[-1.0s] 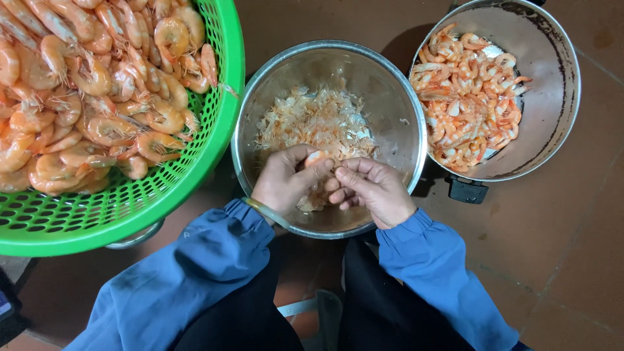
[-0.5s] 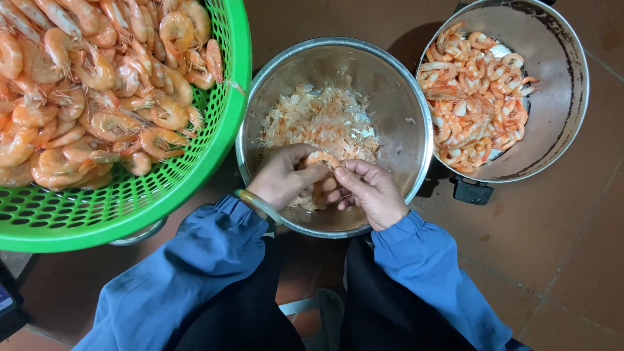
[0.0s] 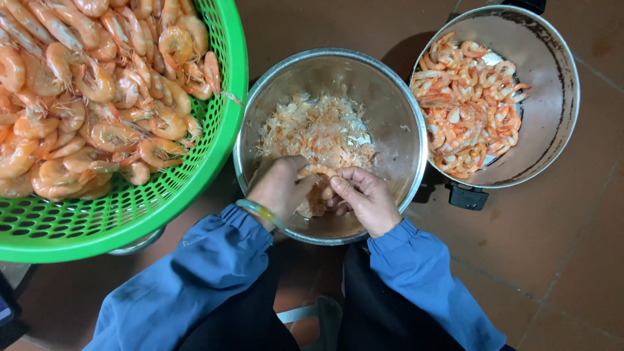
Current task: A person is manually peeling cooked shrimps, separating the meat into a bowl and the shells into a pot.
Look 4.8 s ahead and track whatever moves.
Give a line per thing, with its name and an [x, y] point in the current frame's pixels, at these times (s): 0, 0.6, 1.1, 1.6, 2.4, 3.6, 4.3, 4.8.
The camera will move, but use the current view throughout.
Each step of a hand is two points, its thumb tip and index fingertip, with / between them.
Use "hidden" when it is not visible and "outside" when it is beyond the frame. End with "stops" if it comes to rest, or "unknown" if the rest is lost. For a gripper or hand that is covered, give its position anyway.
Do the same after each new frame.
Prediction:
small cooked shrimp: [318, 171] [325, 174] [332, 184] [351, 179] hidden hidden hidden hidden
curled cooked shrimp: [175, 42] [175, 42] [175, 42] [175, 42] hidden [336, 167] [334, 173] [329, 188]
left hand: [316, 187]/[313, 179] [320, 177]/[314, 177] [320, 195]/[321, 202] [339, 183]/[341, 165] [160, 51]/[167, 46] [327, 169]/[328, 162] [307, 180]/[316, 170] [319, 172]/[323, 168]
right hand: [331, 180]/[330, 180] [327, 186]/[328, 173] [340, 174]/[341, 174] [356, 169]/[358, 174] [462, 150]/[473, 139] [332, 179]/[337, 159] [344, 176]/[343, 160] [343, 188]/[338, 169]

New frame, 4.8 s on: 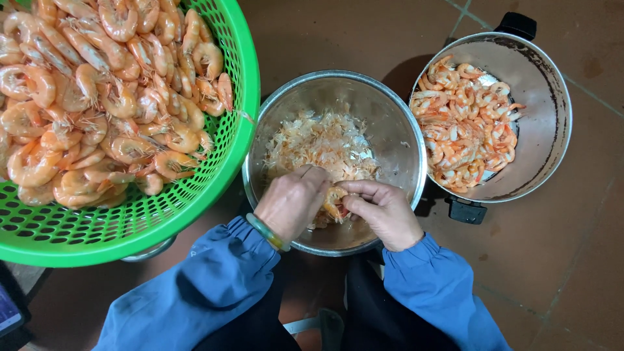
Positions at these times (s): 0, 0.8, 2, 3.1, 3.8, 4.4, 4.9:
curled cooked shrimp: [333, 200] [329, 211] [320, 182] [334, 188] [332, 207] [333, 177] [333, 192]
left hand: [324, 185]/[328, 181] [329, 204]/[333, 205] [296, 174]/[299, 170] [321, 172]/[326, 183] [329, 203]/[332, 202] [328, 186]/[327, 174] [325, 189]/[329, 185]
right hand: [347, 200]/[342, 182] [338, 200]/[334, 195] [336, 192]/[336, 187] [346, 189]/[343, 184] [340, 203]/[337, 202] [350, 190]/[345, 185] [337, 198]/[335, 190]

